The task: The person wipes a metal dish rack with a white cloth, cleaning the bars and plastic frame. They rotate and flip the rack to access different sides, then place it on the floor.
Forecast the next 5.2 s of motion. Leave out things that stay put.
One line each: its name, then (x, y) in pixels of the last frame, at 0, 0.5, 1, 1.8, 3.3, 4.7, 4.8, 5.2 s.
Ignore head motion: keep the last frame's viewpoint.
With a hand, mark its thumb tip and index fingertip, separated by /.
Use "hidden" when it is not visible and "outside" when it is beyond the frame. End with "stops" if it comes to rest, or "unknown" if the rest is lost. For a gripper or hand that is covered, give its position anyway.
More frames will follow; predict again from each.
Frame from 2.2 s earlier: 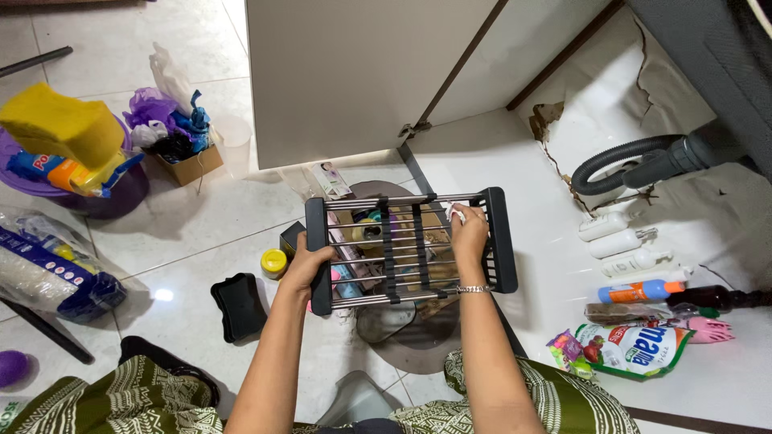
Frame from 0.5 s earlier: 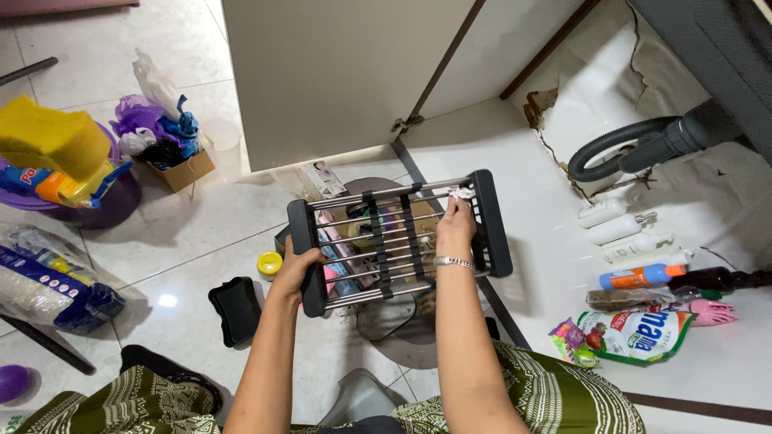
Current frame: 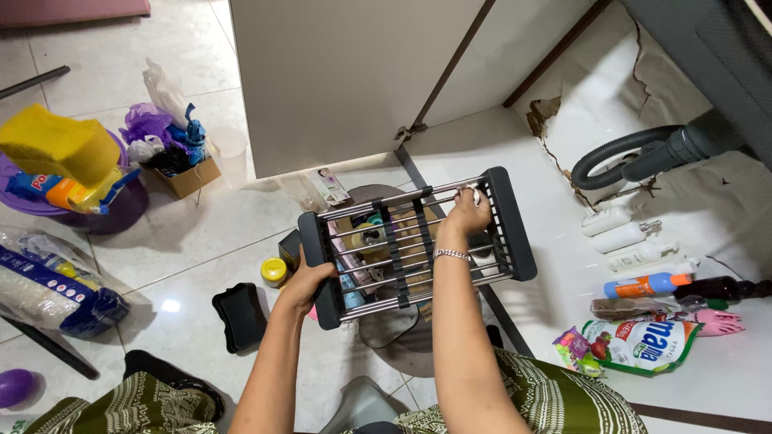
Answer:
metal dish rack with black plastic ends: (414, 247) (409, 236) (413, 240) (432, 251) (450, 258) (411, 245) (411, 243) (397, 245)
small white cloth: (472, 195) (417, 203) (413, 208) (354, 236) (359, 229) (340, 252) (353, 242) (417, 224)
left hand: (334, 269)/(324, 238) (336, 260)/(316, 236) (341, 259)/(316, 237) (349, 269)/(340, 244) (354, 273)/(355, 249) (336, 264)/(323, 241) (334, 265)/(321, 239) (324, 261)/(307, 231)
right hand: (467, 188)/(471, 185) (421, 207)/(422, 201) (416, 211)/(418, 204) (359, 237)/(356, 230) (353, 231)/(354, 226) (349, 255)/(343, 249) (364, 248)/(353, 239) (422, 227)/(420, 217)

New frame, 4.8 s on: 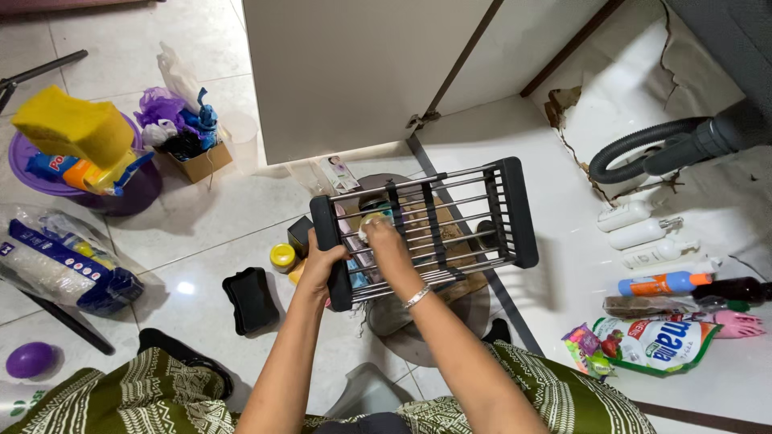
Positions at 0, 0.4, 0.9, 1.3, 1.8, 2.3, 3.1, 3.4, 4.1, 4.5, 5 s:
metal dish rack with black plastic ends: (422, 234) (407, 235) (418, 231) (419, 227) (428, 250) (426, 255) (433, 250) (434, 252) (443, 255) (445, 259) (429, 251)
small white cloth: (364, 231) (429, 215) (389, 225) (409, 222) (418, 232) (425, 220) (447, 225) (455, 231) (460, 227) (484, 231) (454, 229)
left hand: (345, 253)/(333, 227) (335, 249)/(319, 218) (346, 249)/(327, 224) (345, 245)/(328, 217) (358, 257)/(341, 227) (353, 258)/(339, 229) (352, 260)/(341, 230) (355, 261)/(345, 228) (361, 263)/(351, 233) (367, 265)/(355, 233) (353, 259)/(340, 227)
right hand: (375, 237)/(364, 228) (434, 218)/(432, 208) (395, 224)/(394, 220) (409, 225)/(408, 215) (420, 236)/(418, 228) (425, 225)/(425, 214) (444, 224)/(450, 221) (455, 228)/(462, 225) (456, 222)/(462, 219) (475, 227)/(482, 224) (462, 232)/(456, 221)

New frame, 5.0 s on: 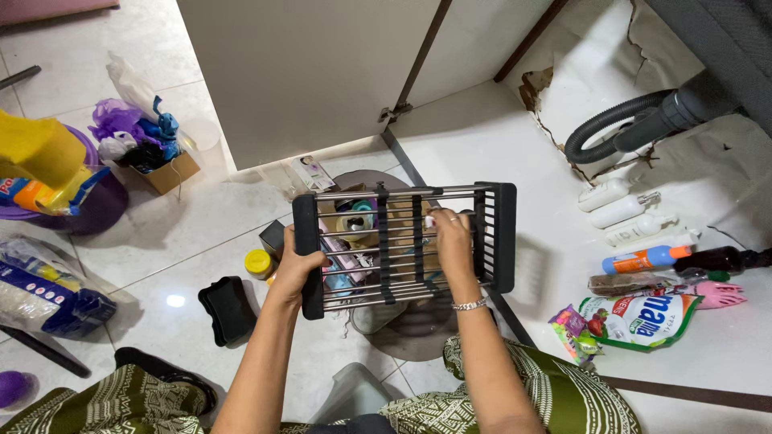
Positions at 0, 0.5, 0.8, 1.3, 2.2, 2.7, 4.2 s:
metal dish rack with black plastic ends: (404, 246) (387, 232) (387, 232) (383, 241) (375, 233) (370, 240) (380, 223)
small white cloth: (431, 221) (441, 214) (411, 225) (438, 227) (415, 236) (398, 243) (387, 230)
left hand: (326, 260)/(311, 228) (305, 253)/(292, 217) (307, 254)/(295, 223) (309, 254)/(294, 224) (294, 252)/(281, 224) (293, 253)/(276, 221) (299, 249)/(283, 218)
right hand: (439, 223)/(433, 212) (448, 214)/(444, 203) (418, 224)/(409, 215) (443, 230)/(441, 219) (423, 233)/(416, 224) (402, 249)/(397, 241) (392, 232)/(388, 221)

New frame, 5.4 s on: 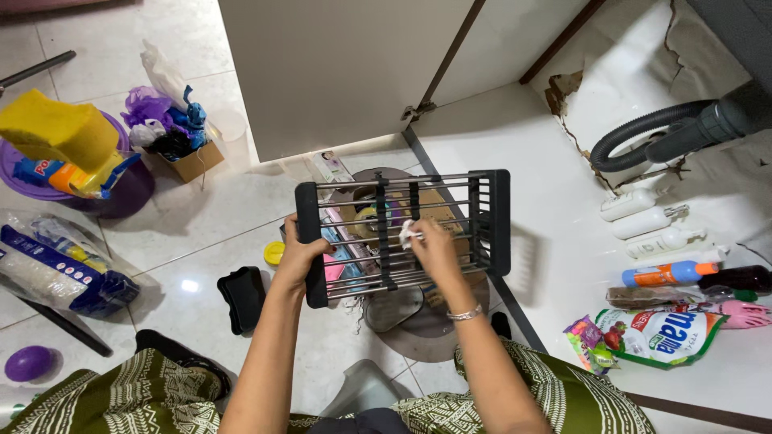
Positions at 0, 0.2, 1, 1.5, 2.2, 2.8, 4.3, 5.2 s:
small white cloth: (408, 233) (423, 223) (401, 234) (400, 237) (391, 248) (391, 248) (400, 244) (397, 250)
right hand: (412, 236)/(415, 230) (423, 228)/(428, 219) (406, 237)/(405, 225) (406, 234)/(407, 226) (394, 251)/(389, 241) (392, 249)/(392, 242) (404, 246)/(403, 240) (398, 248)/(397, 242)

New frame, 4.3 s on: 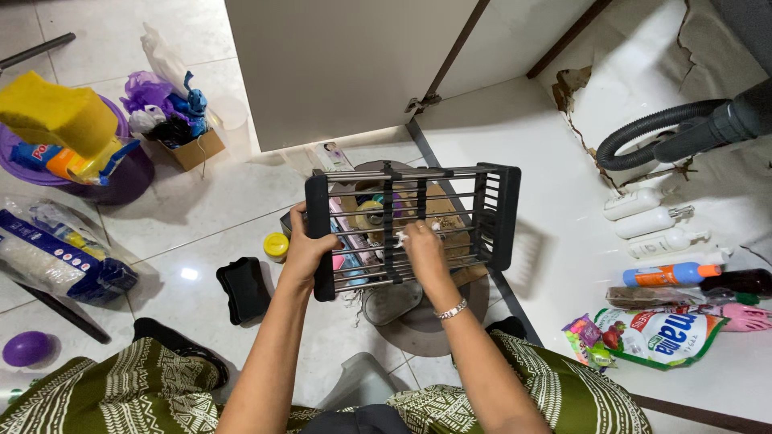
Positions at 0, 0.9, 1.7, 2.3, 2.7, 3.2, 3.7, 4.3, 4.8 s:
metal dish rack with black plastic ends: (410, 229) (403, 220) (411, 218) (422, 235) (419, 220) (429, 217) (459, 239) (442, 218) (431, 214)
small white cloth: (402, 239) (399, 244) (378, 244) (373, 243) (369, 242) (378, 216) (355, 229) (349, 242) hidden
left hand: (337, 242)/(317, 205) (334, 240)/(311, 205) (333, 242)/(315, 205) (347, 247)/(328, 211) (343, 242)/(323, 209) (342, 241)/(330, 208) (357, 261)/(358, 227) (343, 248)/(332, 206) (339, 247)/(327, 209)
right hand: (405, 240)/(404, 234) (399, 242)/(398, 236) (382, 249)/(377, 241) (348, 253)/(344, 251) (375, 253)/(368, 243) (381, 220)/(379, 207) (360, 229)/(357, 221) (355, 247)/(351, 235) (351, 261)/(345, 245)

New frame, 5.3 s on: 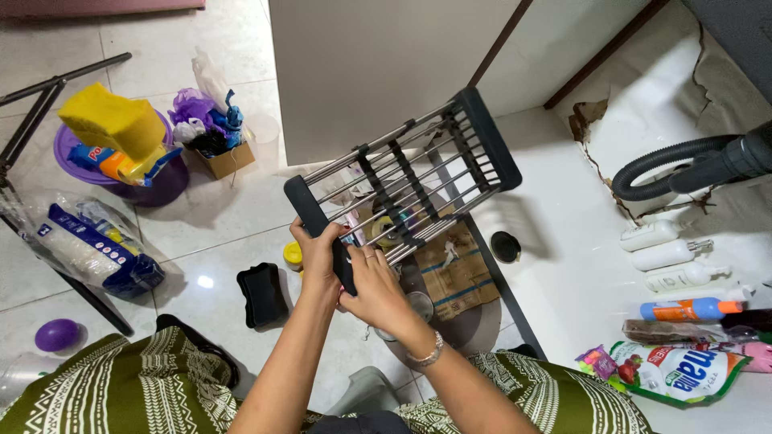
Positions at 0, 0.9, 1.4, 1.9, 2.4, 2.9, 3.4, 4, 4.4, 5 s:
metal dish rack with black plastic ends: (402, 190) (345, 192) (382, 190) (362, 181) (350, 197) (347, 208) (336, 223) (345, 225) (348, 226) (357, 231)
small white cloth: hidden hidden (413, 223) (398, 213) (393, 220) (389, 226) (384, 232) (361, 185) (376, 187) (356, 195)
small dark gray box: hidden hidden (325, 227) (273, 206) (249, 210) stops
left hand: (341, 228)/(311, 212) (307, 199)/(337, 203) (336, 244)/(317, 214) (286, 221)/(263, 206) (291, 187)/(262, 176) (321, 173)/(326, 172) (301, 188)/(316, 189) (323, 193)/(336, 203) (321, 196)/(341, 192) (332, 201)/(344, 221)
right hand: (339, 295)/(351, 247) (374, 237)/(370, 209) (420, 236)/(414, 214) (403, 224)/(397, 204) (385, 235)/(379, 212) (377, 245)/(372, 221) (399, 228)/(379, 217) (361, 194)/(363, 181) (386, 198)/(380, 181) (361, 205)/(361, 189)

